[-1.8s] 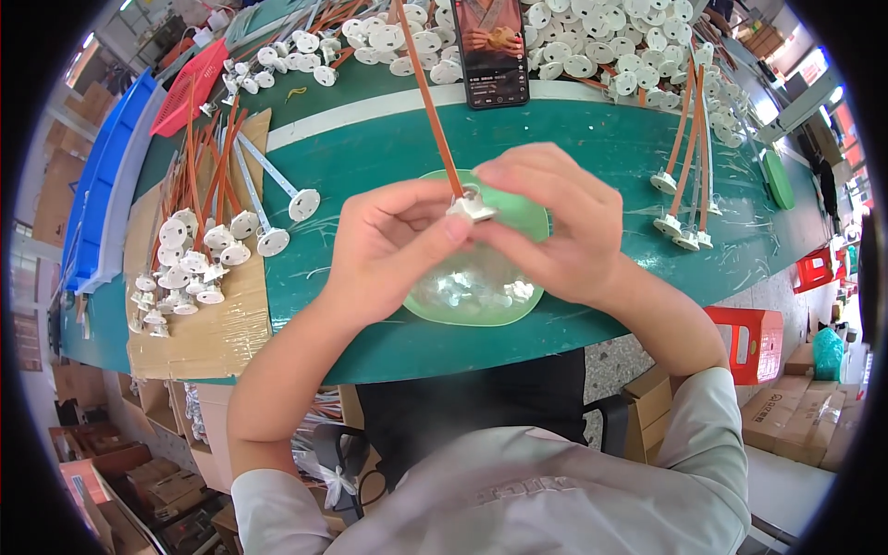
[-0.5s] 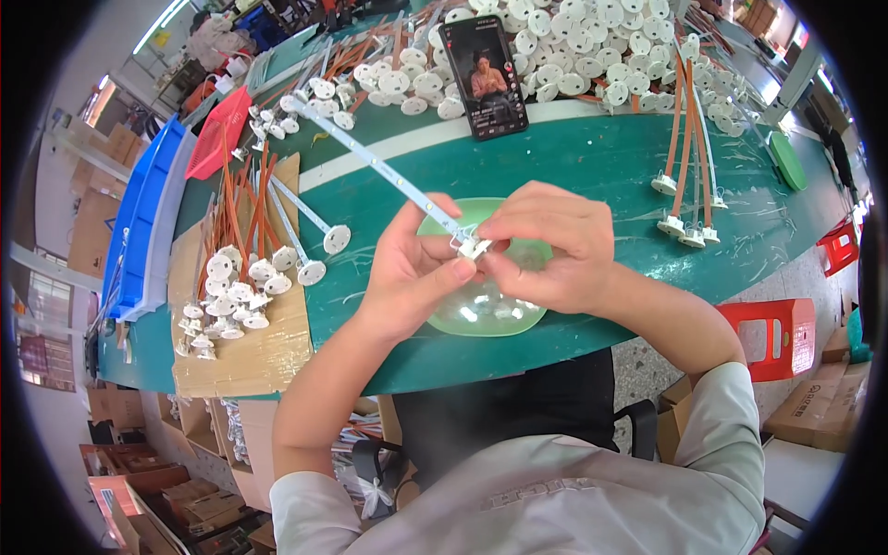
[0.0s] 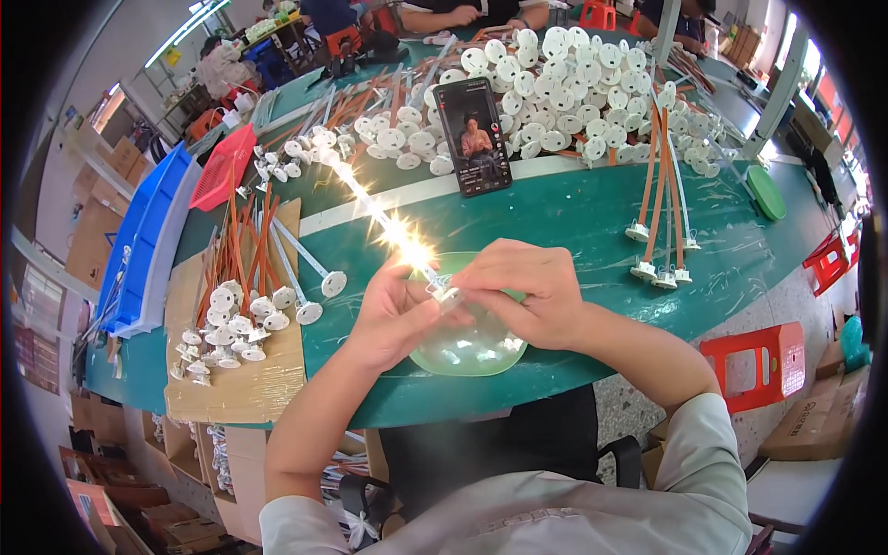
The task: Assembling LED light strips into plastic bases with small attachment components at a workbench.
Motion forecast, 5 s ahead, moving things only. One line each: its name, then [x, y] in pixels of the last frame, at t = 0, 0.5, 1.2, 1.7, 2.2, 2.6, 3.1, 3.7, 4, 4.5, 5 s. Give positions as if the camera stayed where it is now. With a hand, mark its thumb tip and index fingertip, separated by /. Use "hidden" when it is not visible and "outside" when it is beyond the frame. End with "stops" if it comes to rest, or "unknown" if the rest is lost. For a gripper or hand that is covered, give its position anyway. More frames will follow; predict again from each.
LED strip with white round base: [377, 212] [350, 215] [342, 219] [340, 223] [349, 243] [343, 243] [344, 240] [328, 246] [326, 247] [351, 301] [344, 302]
left hand: [433, 303]/[439, 255] [444, 277]/[424, 238] [451, 279]/[422, 240] [440, 273]/[415, 239] [434, 289]/[435, 245] [415, 289]/[421, 245] [432, 302]/[435, 255] [431, 299]/[425, 251] [428, 299]/[421, 249] [439, 312]/[435, 244] [443, 313]/[441, 246]
right hand: [472, 293]/[464, 282] [474, 270]/[466, 250] [474, 315]/[469, 308] [466, 295]/[457, 285] [475, 264]/[476, 251] [480, 264]/[489, 251] [477, 275]/[484, 259] [471, 277]/[466, 269] [474, 269]/[469, 268] [475, 289]/[476, 286] [473, 297]/[476, 290]

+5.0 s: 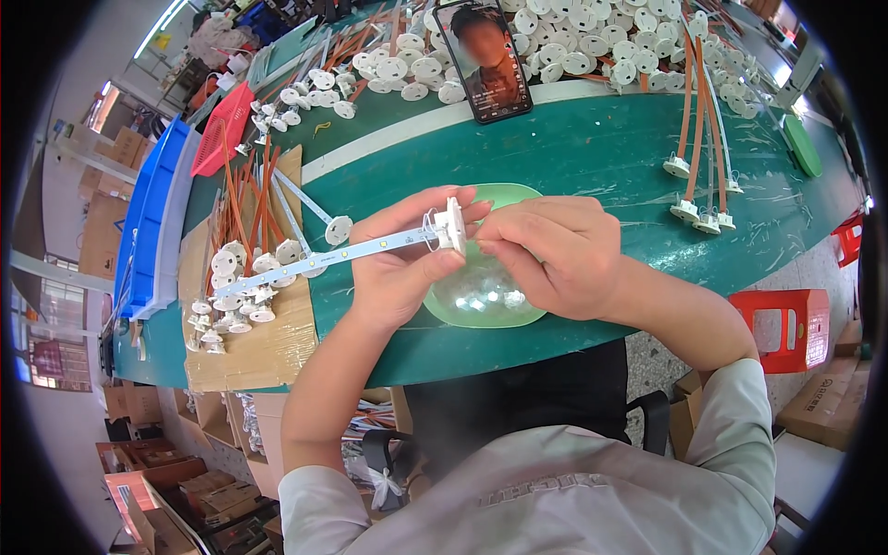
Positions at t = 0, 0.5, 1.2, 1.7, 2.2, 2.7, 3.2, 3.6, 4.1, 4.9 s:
LED strip with white round base: [340, 255] [342, 250] [340, 241] [342, 233] [353, 232] [308, 207] [185, 262] hidden hidden hidden
LED strip with white round base: [697, 144] [697, 144] [697, 144] [697, 144] [697, 144] [697, 144] [697, 144] [697, 144] [702, 120] [451, 74]
left hand: [455, 260]/[450, 181] [463, 272]/[460, 193] [458, 273]/[459, 191] [465, 262]/[463, 192] [446, 231]/[456, 193] [468, 220]/[462, 177] [199, 268]/[185, 276] [204, 204]/[190, 193] [415, 209]/[405, 201] [497, 234]/[518, 207]
right hand: [491, 240]/[493, 232] [487, 255]/[486, 251] [486, 250]/[487, 243] [489, 246]/[486, 243] [481, 231]/[472, 225] [478, 227]/[466, 222] [476, 236]/[480, 233] [588, 263]/[582, 258] [681, 171]/[706, 188] [461, 171]/[455, 179]

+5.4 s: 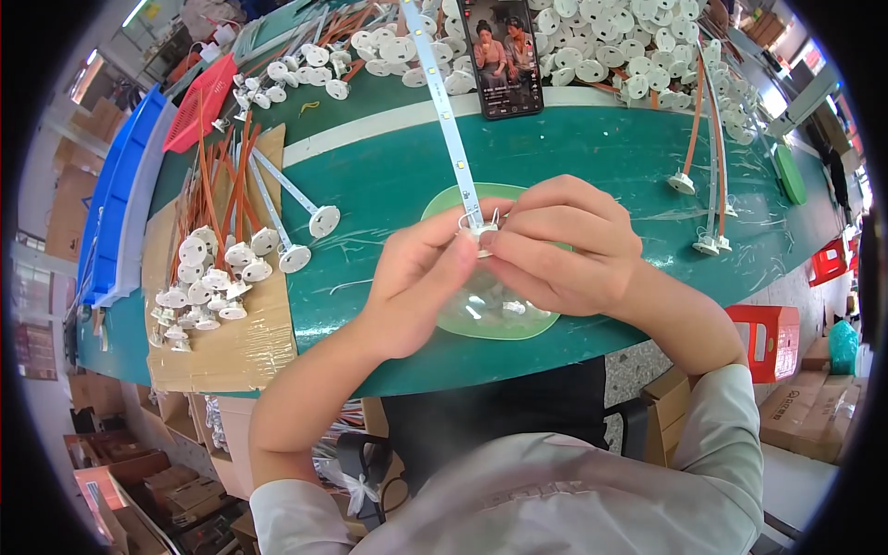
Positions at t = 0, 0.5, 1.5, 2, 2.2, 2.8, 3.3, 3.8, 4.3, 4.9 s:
LED strip with white round base: [445, 118] [407, 124] [369, 121] [337, 121] [340, 131] [355, 131] [402, 119] [396, 132] [369, 126] [338, 117]
green plastic bowl of small parts: [493, 266] [493, 266] [520, 250] stops
left hand: [479, 239]/[509, 202] [460, 251]/[490, 201] [499, 252]/[488, 215] [485, 233]/[472, 193] [474, 233]/[466, 188] [489, 254]/[487, 206] [496, 279]/[501, 236] [487, 275]/[490, 229] [497, 272]/[492, 231] [497, 266]/[491, 225]
right hand: [486, 250]/[498, 237] [502, 225]/[498, 211] [499, 253]/[490, 203] [510, 255]/[508, 239] [504, 217]/[502, 212] [517, 171]/[509, 155] [508, 233]/[493, 215] [507, 225]/[489, 213] [503, 206]/[494, 199] [515, 202]/[510, 190]

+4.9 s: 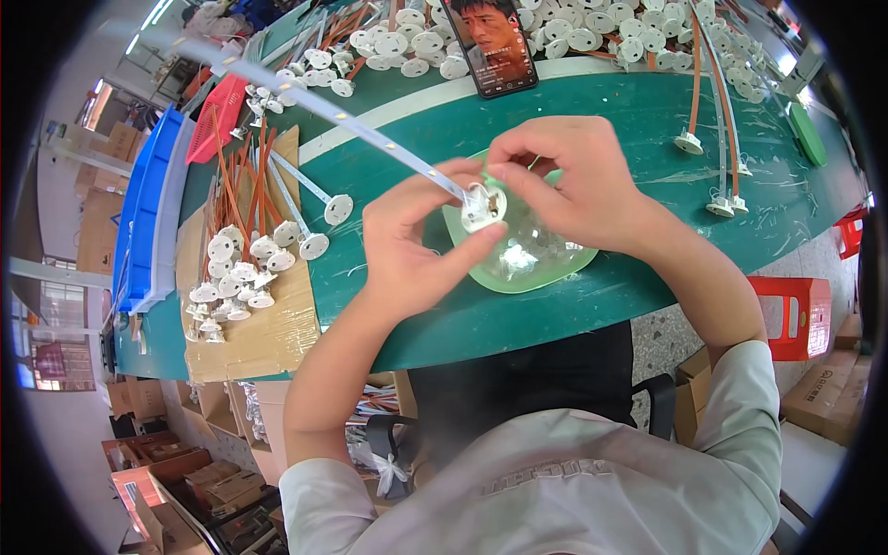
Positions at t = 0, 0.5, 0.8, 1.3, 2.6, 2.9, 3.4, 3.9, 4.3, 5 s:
LED strip with white round base: [333, 114] [339, 220] [348, 220] [348, 216] [208, 218] hidden hidden hidden hidden hidden
LED strip with white round base: [697, 83] [697, 83] [697, 83] [697, 83] [697, 83] [692, 69] [593, 21] [464, 39] [392, 112] [389, 124]
left hand: [495, 234]/[484, 195] [449, 243]/[428, 153] [448, 244]/[431, 158] [457, 246]/[440, 170] [211, 219]/[199, 235] [326, 135]/[295, 132] [552, 220]/[551, 155] [471, 184]/[478, 155] [486, 220]/[488, 168] [475, 228]/[477, 172]
right hand: [505, 171]/[499, 160] [506, 200]/[505, 196] [493, 210]/[496, 202] [485, 224]/[482, 216] [702, 127]/[715, 134] [678, 100]/[693, 105] [551, 125]/[552, 156] [494, 191]/[480, 166] [510, 200]/[502, 185] [503, 196]/[500, 178]

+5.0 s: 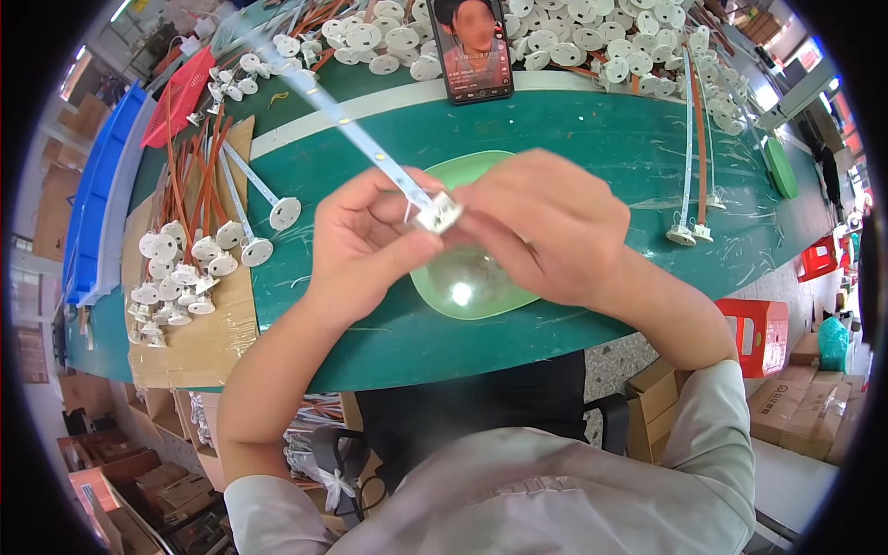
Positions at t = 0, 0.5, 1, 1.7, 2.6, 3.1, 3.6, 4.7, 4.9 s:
LED strip with white round base: [347, 125] [280, 142] [282, 132] [272, 144] [276, 160] [276, 158] [284, 206] [317, 209] [324, 207]
left hand: [433, 250]/[440, 186] [433, 211]/[417, 155] [442, 216]/[427, 163] [439, 213]/[420, 161] [426, 221]/[415, 167] [431, 234]/[417, 180] [445, 252]/[439, 176] [417, 277]/[427, 185] [414, 299]/[437, 197]
right hand: [468, 216]/[467, 197] [487, 235]/[485, 225] [485, 259]/[475, 239] [479, 248]/[471, 239] [472, 172]/[470, 170] [467, 187]/[472, 184] [465, 179]/[464, 180] [467, 259]/[455, 250] [468, 258]/[464, 252]

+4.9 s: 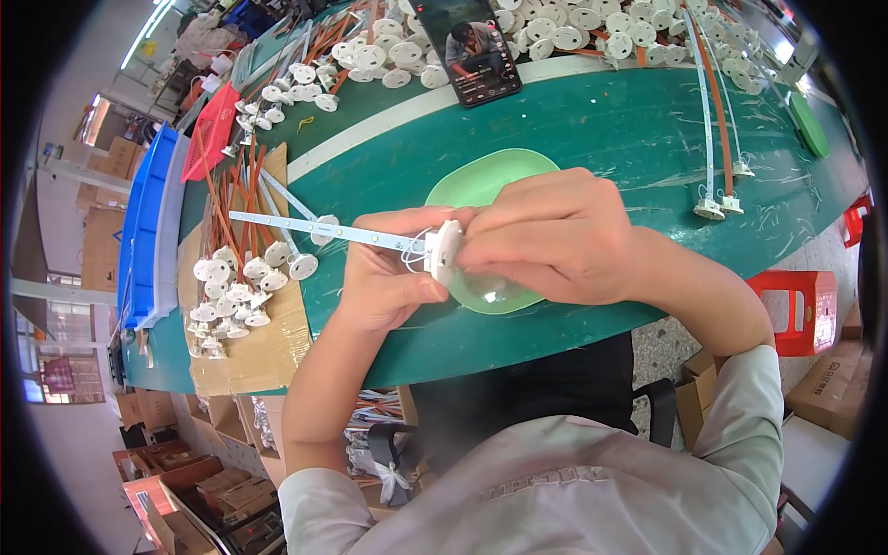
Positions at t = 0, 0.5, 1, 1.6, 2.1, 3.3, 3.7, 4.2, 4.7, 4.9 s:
LED strip with white round base: [343, 232] [320, 252] [321, 247] [323, 238] [212, 216] hidden hidden hidden hidden hidden
LED strip with white round base: [724, 125] [724, 125] [724, 125] [724, 125] [724, 125] [613, 32] [305, 64] [348, 101] [341, 115] [327, 99]
left hand: [436, 302]/[450, 206] [451, 284]/[434, 191] [457, 280]/[438, 190] [461, 263]/[451, 185] [234, 213]/[228, 207] [550, 252]/[545, 180] [430, 207]/[435, 156] [454, 237]/[448, 153] [444, 230]/[444, 162] [450, 247]/[447, 158]
right hand: [484, 260]/[475, 256] [483, 254]/[479, 250] [477, 238]/[472, 237] [479, 241]/[469, 234] [491, 201]/[492, 199] [548, 142]/[575, 145] [466, 209]/[446, 190] [496, 217]/[484, 212] [492, 211]/[481, 200] [490, 228]/[477, 221]

